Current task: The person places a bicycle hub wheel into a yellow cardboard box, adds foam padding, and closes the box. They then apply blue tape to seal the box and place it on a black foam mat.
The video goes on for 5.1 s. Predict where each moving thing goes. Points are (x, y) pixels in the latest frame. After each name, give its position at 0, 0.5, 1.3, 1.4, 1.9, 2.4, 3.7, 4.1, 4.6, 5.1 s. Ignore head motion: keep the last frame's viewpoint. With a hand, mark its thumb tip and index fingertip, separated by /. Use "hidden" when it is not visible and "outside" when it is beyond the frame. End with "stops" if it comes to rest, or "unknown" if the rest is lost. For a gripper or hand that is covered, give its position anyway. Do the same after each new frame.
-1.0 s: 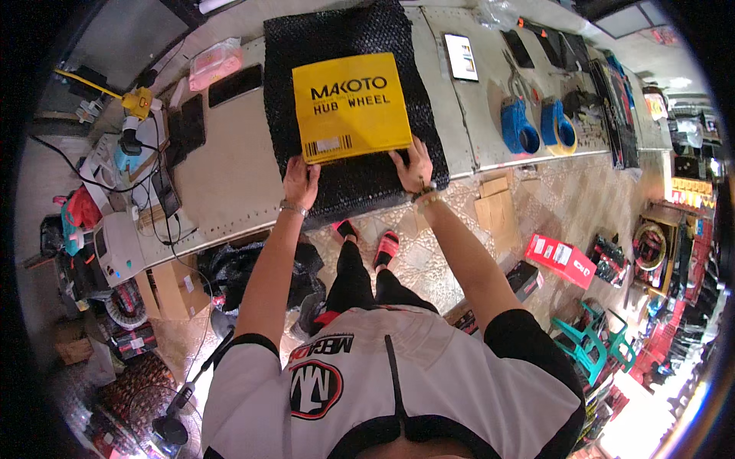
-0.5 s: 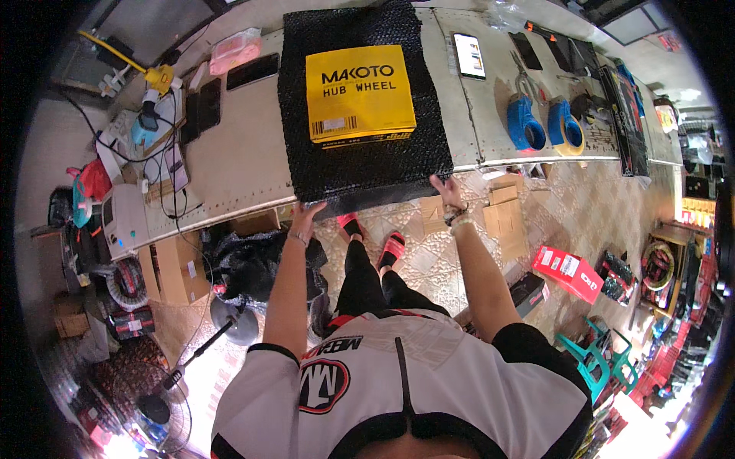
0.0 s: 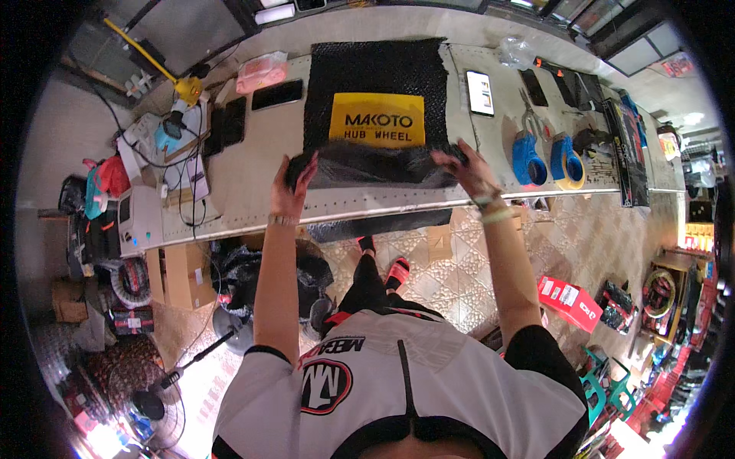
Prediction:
blue tape dispenser with yellowish tape roll: (566, 162) (566, 162) (566, 162) (566, 162) (583, 144) (383, 93) (251, 159) stops
strip of clear tape: hidden hidden hidden hidden hidden hidden (312, 86) (364, 99) (380, 130) (376, 130)
left hand: (293, 164)/(307, 158) (329, 163)/(325, 161) (304, 152)/(299, 154) (305, 148)/(297, 146) (377, 127)/(372, 89) (379, 113)/(339, 64) (280, 143)/(254, 133) (322, 97)/(393, 109) (335, 134)/(330, 125) (339, 134)/(331, 129)
right hand: (459, 147)/(442, 150) (435, 156)/(433, 147) (446, 143)/(458, 144) (482, 142)/(498, 139) (567, 150)/(573, 163) (453, 75)/(440, 66) (347, 60)/(341, 69) (402, 49)/(399, 63) (427, 123)/(435, 117) (414, 127)/(431, 116)

